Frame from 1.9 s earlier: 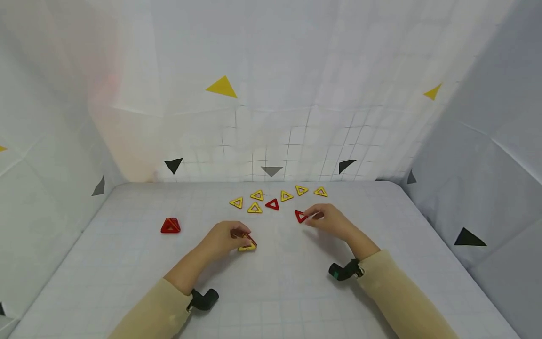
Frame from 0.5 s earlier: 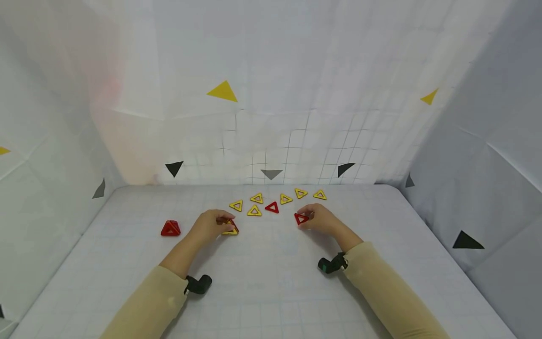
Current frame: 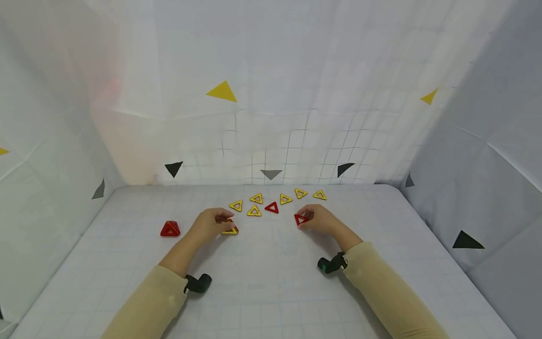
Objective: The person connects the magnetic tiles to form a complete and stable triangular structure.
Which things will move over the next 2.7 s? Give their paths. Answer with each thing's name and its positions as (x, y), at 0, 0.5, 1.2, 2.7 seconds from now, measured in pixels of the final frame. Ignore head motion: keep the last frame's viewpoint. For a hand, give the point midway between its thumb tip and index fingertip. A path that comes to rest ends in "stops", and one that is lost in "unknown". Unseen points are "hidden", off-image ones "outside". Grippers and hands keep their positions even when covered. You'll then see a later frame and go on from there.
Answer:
left hand: (239, 220) (237, 206) (245, 206) (236, 209)

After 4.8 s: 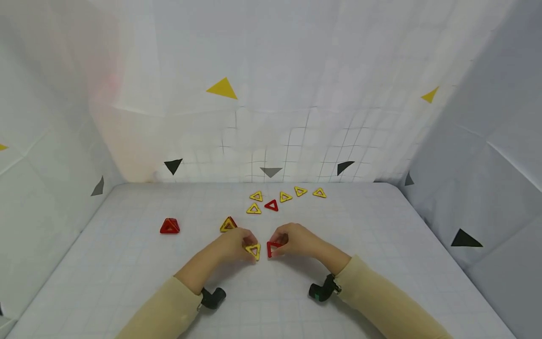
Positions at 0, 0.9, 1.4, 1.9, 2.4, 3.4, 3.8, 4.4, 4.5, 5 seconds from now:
red triangular tile with yellow back: (273, 249) (269, 250) (269, 251) (269, 251) (271, 251) (282, 249) (283, 248) (287, 250) stops
yellow triangular tile: (254, 250) (257, 252) (259, 252) (260, 253) (262, 252) (270, 251) (271, 250) (276, 251) stops
left hand: (262, 254) (262, 255) (263, 255) (264, 255) (266, 255) (270, 211) (273, 204) (280, 203) stops
right hand: (277, 250) (274, 253) (274, 253) (275, 254) (277, 254) (286, 250) (288, 250) (293, 251) stops

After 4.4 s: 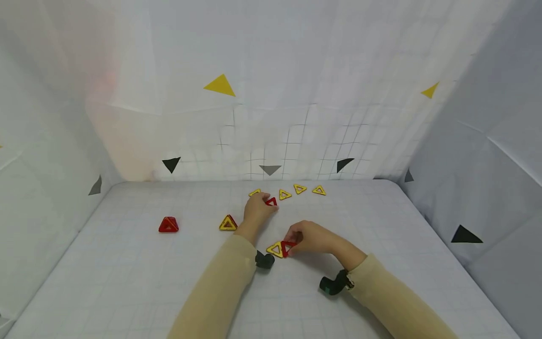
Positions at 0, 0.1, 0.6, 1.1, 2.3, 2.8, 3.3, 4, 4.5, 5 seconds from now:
red triangular tile with yellow back: (271, 202) (271, 203) (272, 204) (272, 202) (255, 240) (253, 246) (253, 251) (256, 250) stops
left hand: (279, 201) (279, 202) (280, 205) (281, 203) (267, 243) (262, 248) (261, 254) stops

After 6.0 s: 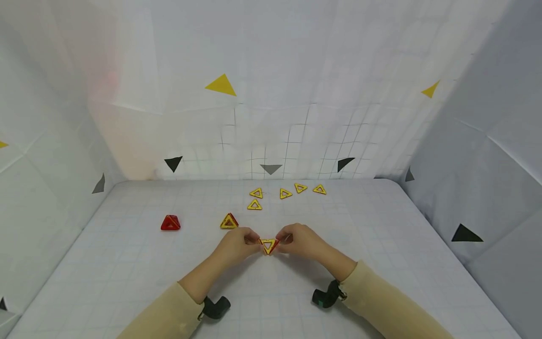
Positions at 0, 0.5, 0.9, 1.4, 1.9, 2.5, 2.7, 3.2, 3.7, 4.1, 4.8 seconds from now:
right hand: (281, 247) (279, 246) (277, 246) (275, 246) (274, 246) (278, 246) (279, 247) (284, 242) (312, 206) (323, 196) (329, 190)

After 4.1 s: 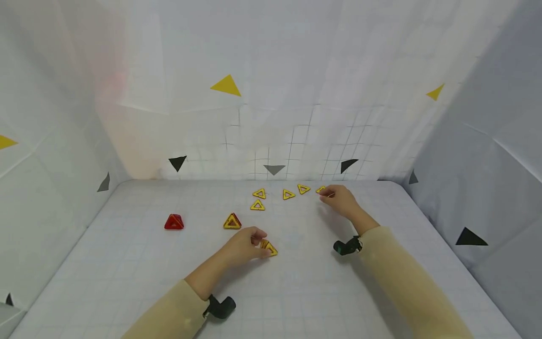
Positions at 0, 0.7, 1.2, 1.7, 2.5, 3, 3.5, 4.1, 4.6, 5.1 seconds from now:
yellow triangular tile: (322, 190) (323, 190) (322, 190) (321, 193) (321, 198) (321, 202) (320, 208) (316, 219) (308, 226) (301, 234)
right hand: (326, 197) (332, 191) (329, 190) (328, 194) (328, 197) (327, 203) (327, 209) (323, 219) (316, 228) (308, 236)

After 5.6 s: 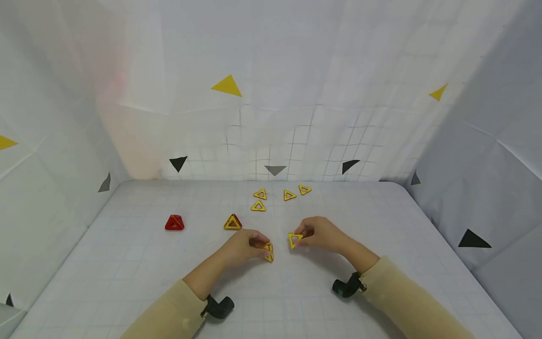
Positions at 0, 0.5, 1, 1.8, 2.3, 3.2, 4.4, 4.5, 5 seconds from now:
yellow triangular tile: (294, 239) (285, 246) (280, 249) (277, 250) (274, 249) stops
right hand: (301, 242) (292, 247) (288, 250) (285, 252) (281, 250) (278, 251) stops

